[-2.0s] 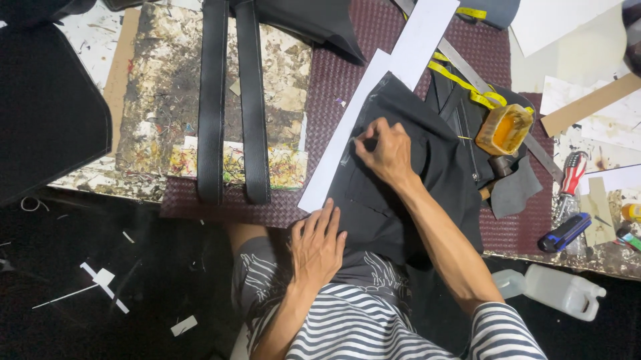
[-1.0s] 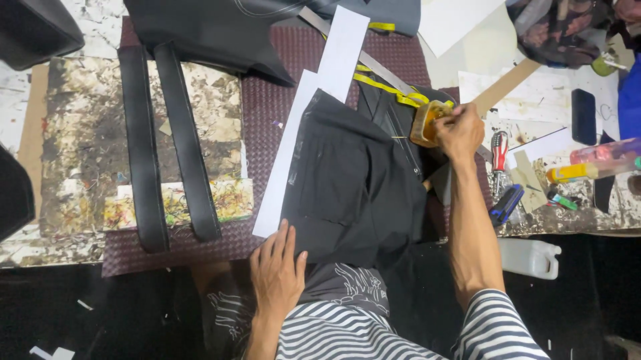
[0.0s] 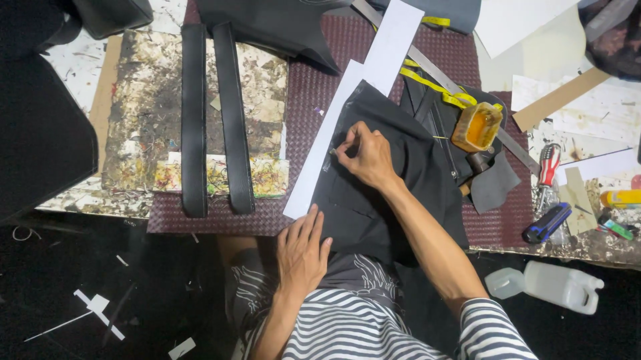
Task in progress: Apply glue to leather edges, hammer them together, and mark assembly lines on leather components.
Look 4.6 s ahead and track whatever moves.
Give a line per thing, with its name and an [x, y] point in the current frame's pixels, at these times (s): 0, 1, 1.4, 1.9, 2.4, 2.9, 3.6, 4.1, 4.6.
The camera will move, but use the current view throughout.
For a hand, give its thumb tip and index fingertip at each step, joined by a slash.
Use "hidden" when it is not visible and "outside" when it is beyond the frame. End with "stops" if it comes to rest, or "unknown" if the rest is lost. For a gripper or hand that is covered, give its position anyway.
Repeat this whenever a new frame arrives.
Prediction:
small glue spreader: [335, 151] [496, 130] [487, 128] [470, 143] [323, 180] [327, 170] [336, 148] [496, 122] [503, 134]
left hand: [331, 239]/[322, 213] [385, 236]/[381, 202] [398, 214]/[391, 181] [395, 218]/[393, 175] [315, 245]/[307, 223] [314, 245]/[304, 221] [314, 246]/[304, 221] [309, 248]/[301, 224] [307, 243]/[299, 221]
right hand: [341, 152]/[351, 143] [501, 132]/[516, 129] [493, 132]/[505, 126] [471, 146]/[492, 145] [330, 182]/[343, 173] [332, 173]/[343, 166] [339, 155]/[349, 147] [491, 117]/[512, 119] [510, 145]/[521, 137]

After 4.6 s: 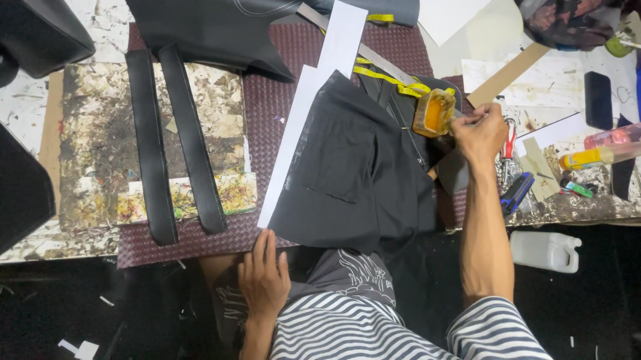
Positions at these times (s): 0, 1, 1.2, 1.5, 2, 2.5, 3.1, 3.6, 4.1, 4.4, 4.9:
small glue spreader: [456, 117] [296, 164] [323, 126] [448, 114] [458, 121] [297, 205] [282, 207] [379, 120] [440, 111] [426, 152] [278, 222]
right hand: [464, 126]/[472, 117] [302, 160]/[308, 153] [333, 123]/[344, 121] [450, 116]/[462, 110] [462, 126]/[469, 121] [307, 205]/[319, 193] [286, 208]/[296, 200] [395, 124]/[410, 124] [447, 113]/[453, 107] [439, 149]/[448, 142] [288, 219]/[298, 208]

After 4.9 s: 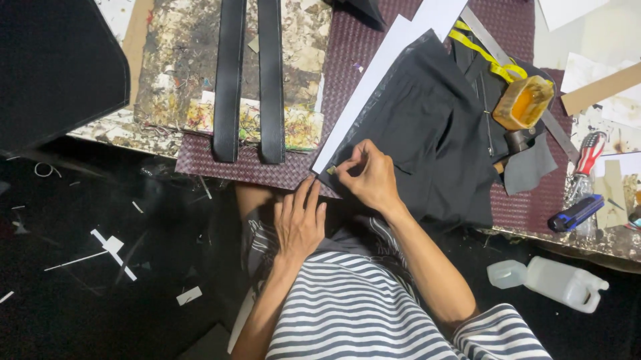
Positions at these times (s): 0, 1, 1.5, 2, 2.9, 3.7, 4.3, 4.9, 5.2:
black fabric-lined leather bag panel: [421, 132] [421, 132] [421, 132] [421, 132] [421, 132] [421, 132] [421, 132] [417, 150] [418, 149]
small glue spreader: [333, 170] [323, 178] [323, 178] [324, 176] [365, 119] [480, 189] [492, 211] [485, 232] [466, 229]
left hand: [324, 204]/[319, 183] [308, 191]/[315, 184] [305, 193]/[316, 185] [304, 193]/[315, 184] [303, 195]/[317, 185] [306, 210]/[318, 190] [330, 216]/[331, 209] [363, 199]/[360, 208] [362, 200]/[361, 211]
right hand: [343, 170]/[357, 162] [331, 178]/[341, 170] [330, 178]/[340, 171] [328, 176]/[339, 172] [368, 126]/[380, 116] [480, 193]/[496, 196] [493, 217]/[505, 215] [488, 237]/[498, 233] [467, 234]/[475, 226]

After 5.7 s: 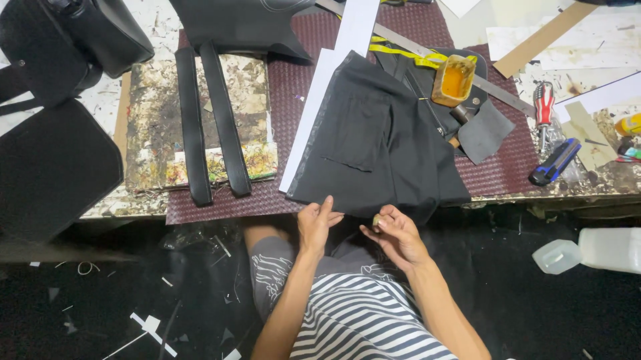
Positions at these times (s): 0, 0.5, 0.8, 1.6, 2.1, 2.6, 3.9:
black fabric-lined leather bag panel: [373, 142] [379, 145] [380, 145] [383, 150] [375, 141] [372, 69] [285, 43]
small glue spreader: [379, 221] [400, 211] [399, 215] [437, 209] [490, 209] [610, 88] outside
left hand: [330, 199]/[333, 210] [339, 193]/[339, 204] [349, 184]/[350, 193] [357, 179]/[366, 193] [345, 143]/[354, 151] [207, 12]/[239, 24] outside
right hand: [380, 223]/[382, 211] [405, 214]/[406, 207] [402, 220]/[403, 212] [438, 210]/[439, 208] [489, 214]/[498, 207] [594, 92]/[602, 83] outside

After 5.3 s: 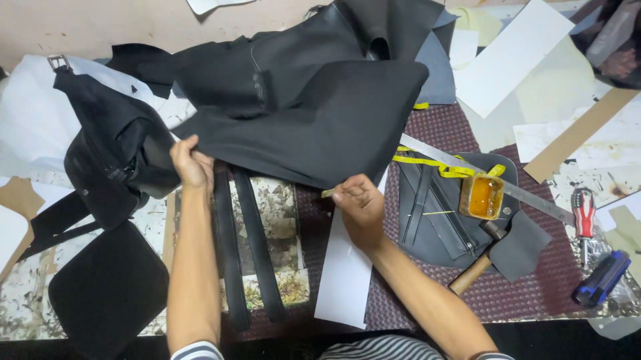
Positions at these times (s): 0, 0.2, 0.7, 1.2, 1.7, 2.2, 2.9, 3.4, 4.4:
black fabric-lined leather bag panel: [320, 125] [316, 132] [323, 145] [320, 147] [319, 149] [317, 147] [311, 146] [304, 150] [295, 150]
small glue spreader: [329, 193] [324, 196] [340, 219] [336, 223] [333, 241] [392, 228] [431, 217] [447, 209] [492, 219]
left hand: [193, 136]/[186, 144] [212, 149]/[208, 155] [243, 169]/[246, 178] [231, 185]/[232, 190] [228, 191]/[225, 202] [349, 208]/[349, 199] [371, 213]/[367, 187] [365, 187]/[371, 174] [356, 218]/[367, 186]
right hand: [334, 193]/[345, 186] [329, 196]/[338, 191] [344, 219]/[352, 214] [339, 225]/[347, 219] [335, 242]/[343, 234] [397, 231]/[406, 225] [436, 221]/[447, 218] [453, 211]/[469, 207] [496, 224]/[509, 215]

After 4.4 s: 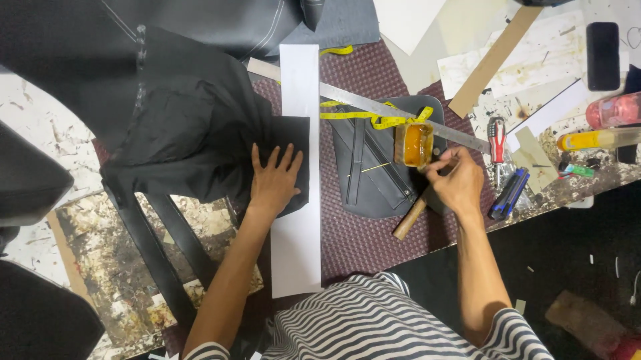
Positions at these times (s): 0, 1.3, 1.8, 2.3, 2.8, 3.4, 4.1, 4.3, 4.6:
small glue spreader: [425, 169] [303, 150] [302, 134] [303, 133] [305, 118] [304, 121] [304, 123] [302, 116] [305, 111]
left hand: [295, 192]/[300, 155] [298, 180]/[306, 169] stops
right hand: [428, 174]/[439, 163] [307, 152]/[312, 141] [310, 136]/[317, 127] [308, 135]/[314, 127] [308, 119]/[316, 114] [307, 123]/[315, 118] [308, 122]/[312, 118] [307, 118]/[313, 113] [311, 114]/[317, 110]

